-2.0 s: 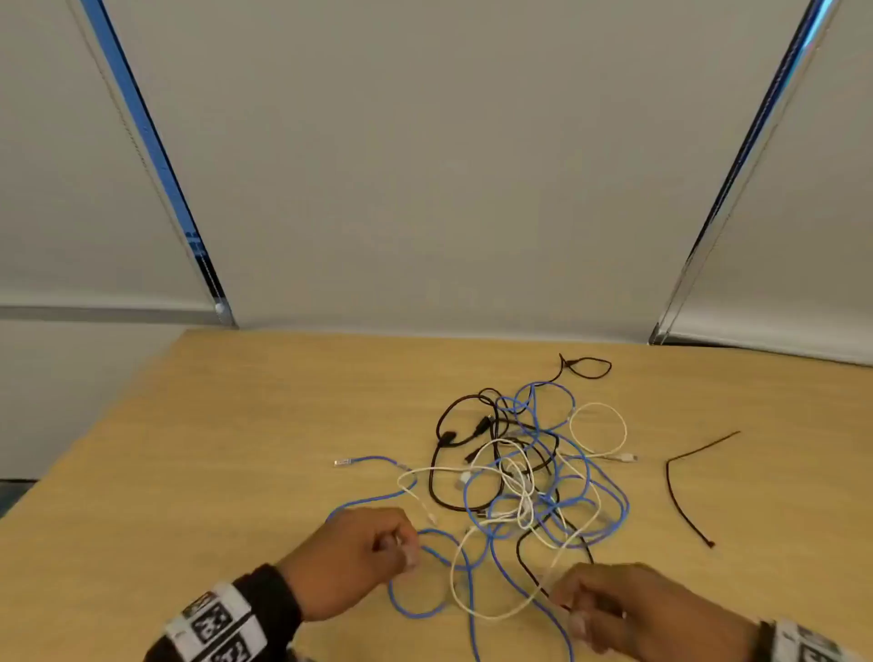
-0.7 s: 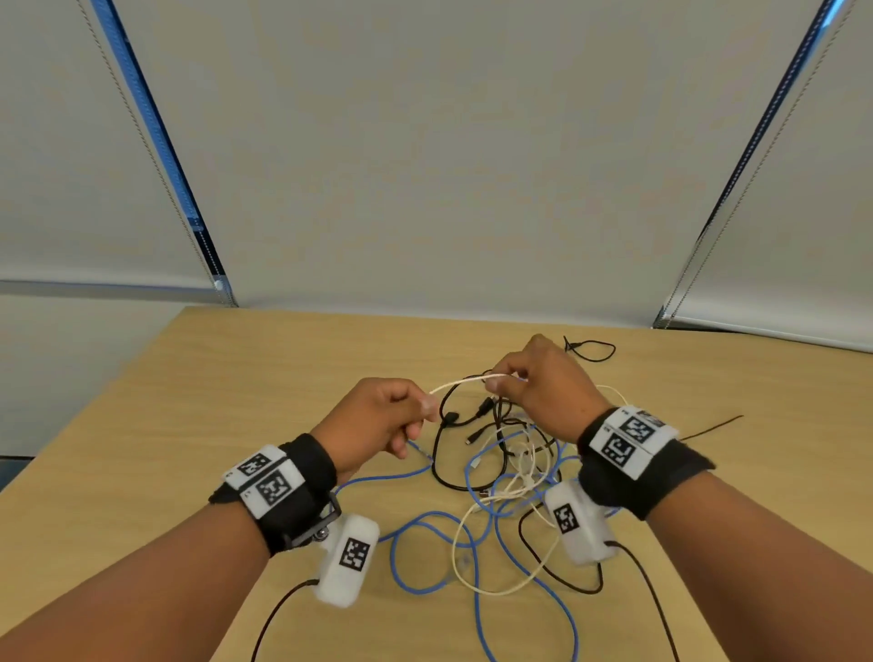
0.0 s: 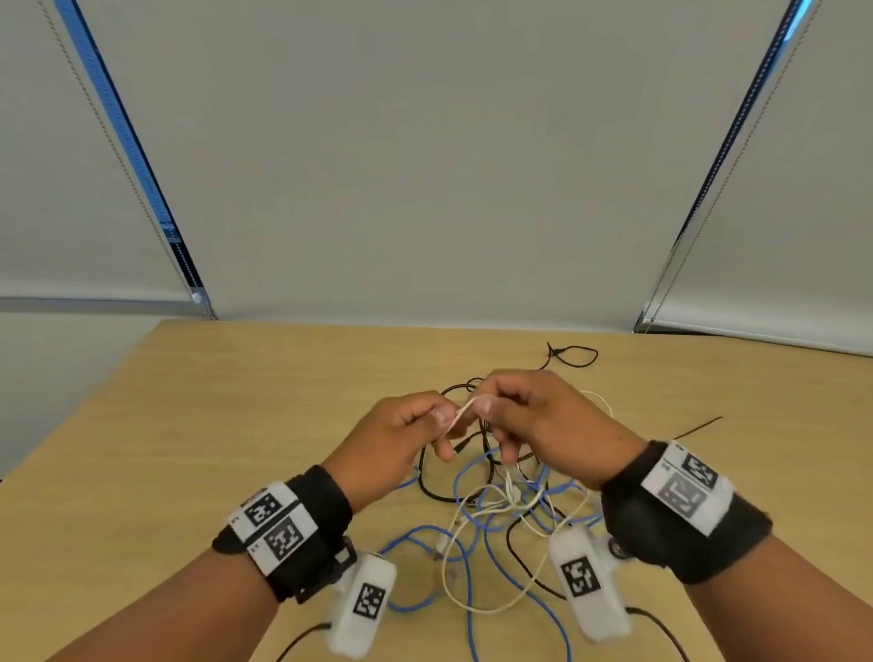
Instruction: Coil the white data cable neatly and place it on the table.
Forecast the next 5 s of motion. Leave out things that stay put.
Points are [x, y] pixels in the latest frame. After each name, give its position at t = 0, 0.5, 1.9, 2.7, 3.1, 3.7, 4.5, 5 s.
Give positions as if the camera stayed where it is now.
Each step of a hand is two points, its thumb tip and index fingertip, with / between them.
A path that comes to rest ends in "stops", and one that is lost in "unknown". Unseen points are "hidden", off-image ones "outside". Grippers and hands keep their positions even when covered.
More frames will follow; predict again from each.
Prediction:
white data cable: [498, 461] [455, 406] [508, 384] [476, 396] [476, 410] [487, 412] [462, 414] [444, 376]
left hand: [446, 406]/[464, 428] [416, 355]/[427, 392] [359, 353]/[370, 379] [474, 382]/[472, 402] [459, 402]/[450, 422] [430, 395]/[433, 419] [447, 380]/[457, 411] [420, 351]/[432, 372]
right hand: [475, 401]/[471, 421] [473, 421]/[472, 430] [551, 389]/[550, 399] [497, 383]/[498, 407] [524, 385]/[503, 395] [556, 368]/[547, 358] [476, 405]/[484, 420] [487, 433]/[473, 447]

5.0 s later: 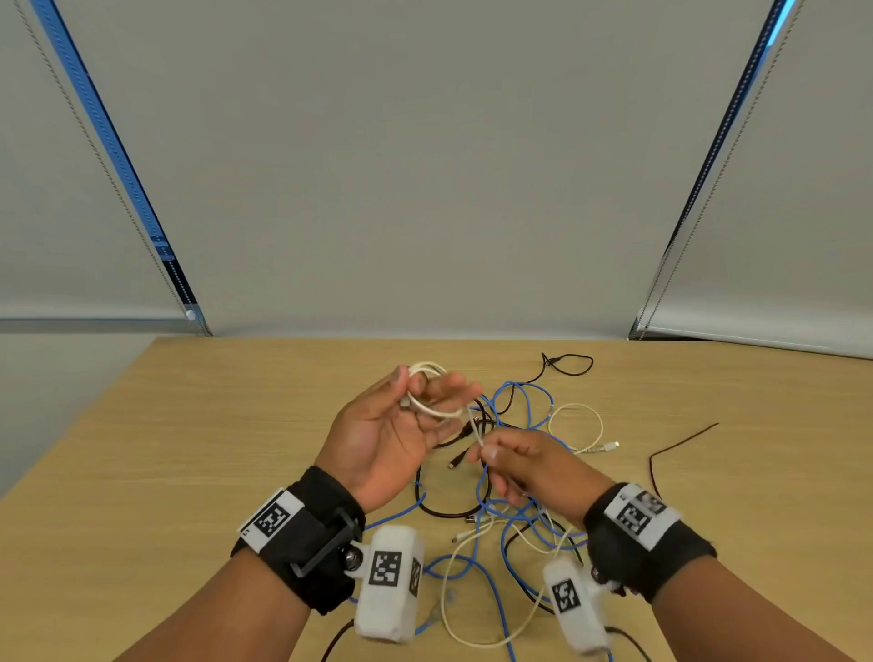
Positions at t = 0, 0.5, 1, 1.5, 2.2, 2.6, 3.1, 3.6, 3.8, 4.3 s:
white data cable: [436, 393] [478, 414] [454, 391] [445, 390] [468, 426] [462, 415] [443, 404] [449, 422] [449, 422] [453, 436]
left hand: [412, 368]/[424, 390] [460, 406]/[479, 434] [428, 370]/[438, 393] [434, 375]/[455, 389] [456, 410]/[472, 424] [443, 399]/[464, 405] [429, 400]/[449, 400] [430, 405]/[433, 424] [434, 412]/[431, 422] [430, 416]/[460, 409]
right hand: [482, 448]/[468, 462] [486, 395]/[489, 405] [488, 380]/[486, 391] [463, 409]/[467, 428] [480, 380]/[476, 401] [486, 415]/[485, 418] [460, 413]/[447, 400] [466, 410]/[465, 424] [472, 405]/[475, 422] [477, 415]/[478, 428]

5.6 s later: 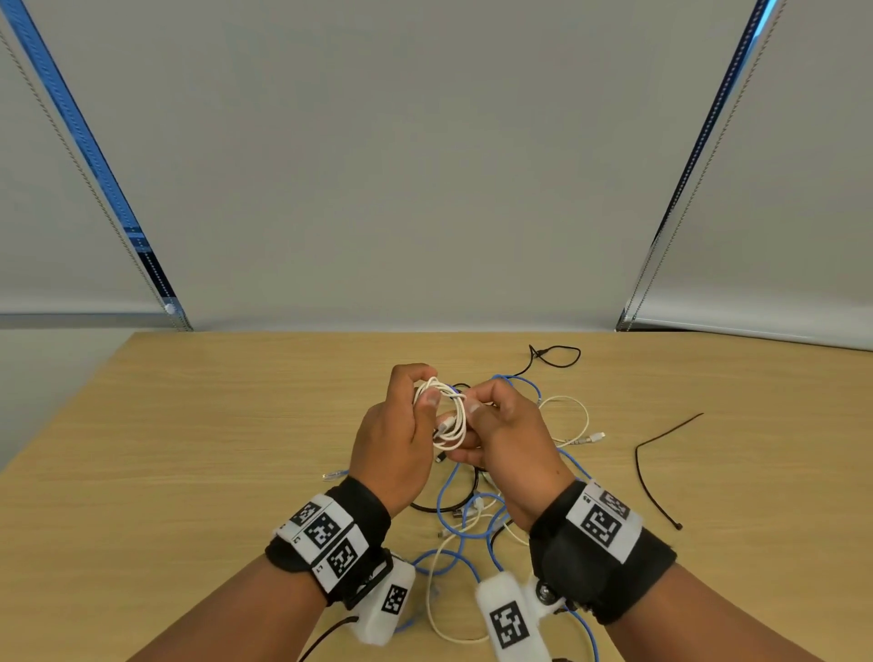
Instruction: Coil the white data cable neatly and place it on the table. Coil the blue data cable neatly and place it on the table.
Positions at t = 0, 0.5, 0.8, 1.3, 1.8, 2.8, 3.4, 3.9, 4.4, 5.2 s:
white data cable: [443, 412] [444, 409] [448, 432] [394, 442] [307, 430] stops
blue data cable: [467, 546] [467, 546] [467, 546] [467, 546] [396, 539] [433, 439] [455, 429] [428, 410] [416, 390] [440, 392]
left hand: [432, 389]/[438, 377] [435, 400]/[439, 380] [427, 412]/[436, 416] [383, 433]/[386, 431] [291, 431]/[283, 428] [360, 325]/[392, 332] [428, 374]/[442, 412] [405, 376]/[401, 418] [394, 329]/[403, 356] [428, 368]/[434, 408]
right hand: [470, 403]/[455, 408] [434, 412]/[435, 422] [464, 450]/[446, 438] [410, 436]/[413, 443] [401, 474]/[403, 480] [437, 414]/[428, 413] [445, 392]/[461, 387] [445, 396]/[443, 388] [423, 456]/[421, 454] [447, 351]/[448, 372]

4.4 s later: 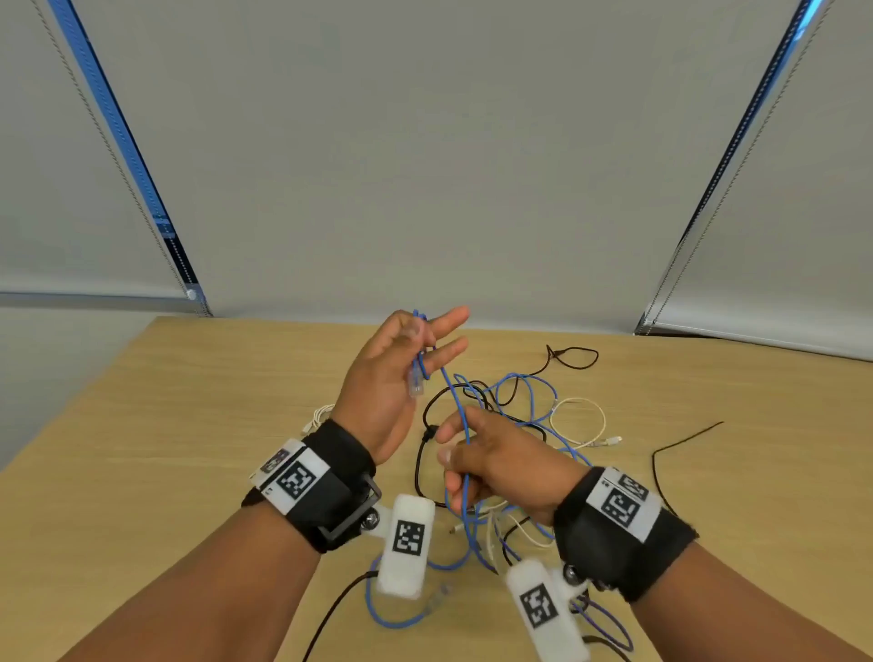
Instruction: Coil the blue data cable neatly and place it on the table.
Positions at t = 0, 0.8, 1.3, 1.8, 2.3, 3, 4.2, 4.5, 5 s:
blue data cable: [443, 382] [469, 385] [471, 383] [424, 330] [473, 365] [429, 318] [484, 377] [447, 331] [489, 365]
left hand: [421, 321]/[428, 348] [453, 361]/[457, 401] [452, 365]/[457, 399] [405, 293]/[414, 316] [448, 351]/[471, 381] [377, 287]/[400, 319] [451, 351]/[461, 376] [403, 302]/[420, 328] [472, 346]/[480, 378]
right hand: [442, 450]/[441, 447] [472, 345]/[473, 366] [473, 339]/[476, 366] [452, 463]/[462, 454] [482, 341]/[465, 341] [479, 384]/[486, 395] [477, 326]/[481, 363] [502, 357]/[493, 373] [496, 362]/[503, 372]

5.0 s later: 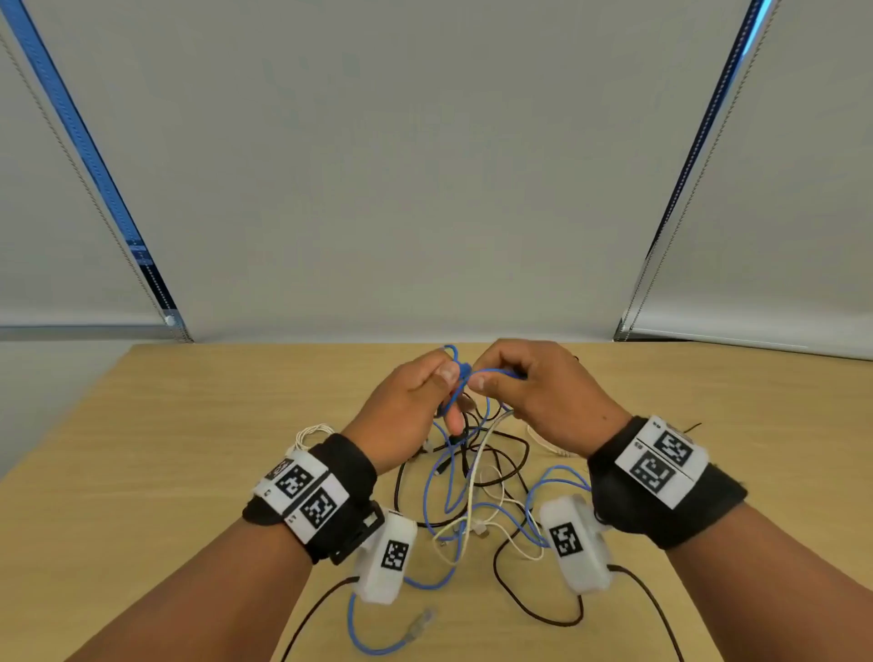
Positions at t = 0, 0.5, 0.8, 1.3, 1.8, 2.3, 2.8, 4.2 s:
blue data cable: [460, 379] [457, 376] [460, 378] [465, 385] [469, 405] [470, 395] [451, 383] [476, 402]
left hand: [446, 361]/[455, 392] [432, 341]/[448, 365] [436, 349]/[459, 369] [437, 351]/[459, 375] [449, 371]/[459, 397] [442, 368]/[459, 394] [420, 348]/[433, 381] [453, 377]/[474, 388]
right hand: [470, 375]/[477, 385] [457, 351]/[446, 355] [467, 346]/[445, 354] [471, 356]/[463, 350] [500, 338]/[498, 343] [473, 370]/[451, 362] [491, 369]/[484, 368] [459, 362]/[457, 370]

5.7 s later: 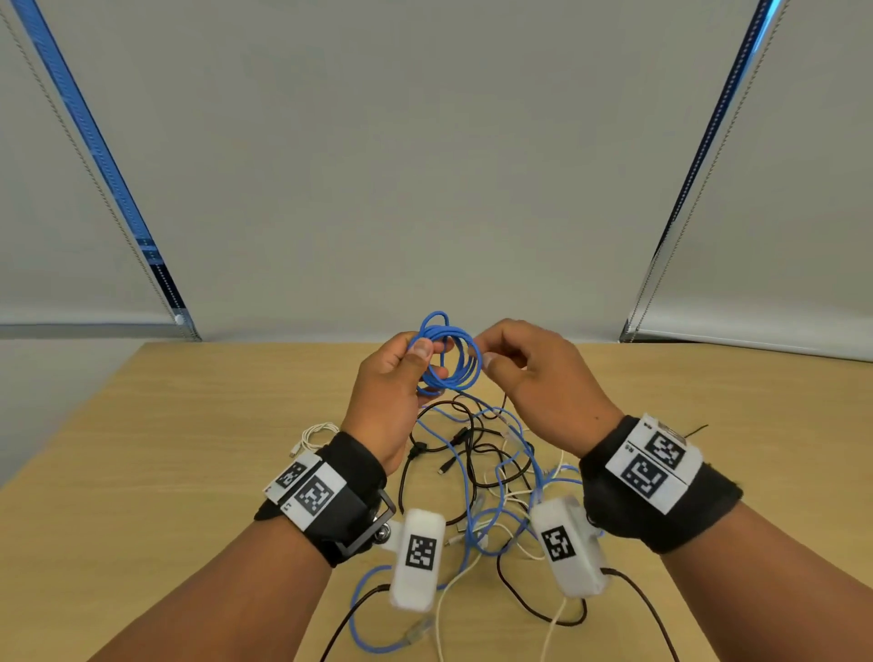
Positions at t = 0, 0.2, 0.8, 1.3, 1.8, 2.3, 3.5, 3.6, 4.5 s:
blue data cable: [446, 356] [433, 360] [420, 392] [397, 380] [447, 410] [433, 400] [424, 399] [431, 418] [429, 429]
left hand: [421, 342]/[446, 346] [408, 346]/[432, 350] [400, 378]/[418, 394] [368, 374]/[385, 386] [420, 397]/[440, 411] [419, 388]/[439, 401] [413, 380]/[415, 404] [424, 385]/[426, 414] [418, 391]/[425, 420]
right hand: [484, 352]/[470, 355] [481, 345]/[465, 336] [448, 390]/[448, 404] [465, 409]/[463, 416] [492, 385]/[484, 379] [445, 402]/[438, 407] [467, 406]/[440, 412] [482, 370]/[458, 372] [458, 400]/[494, 426]

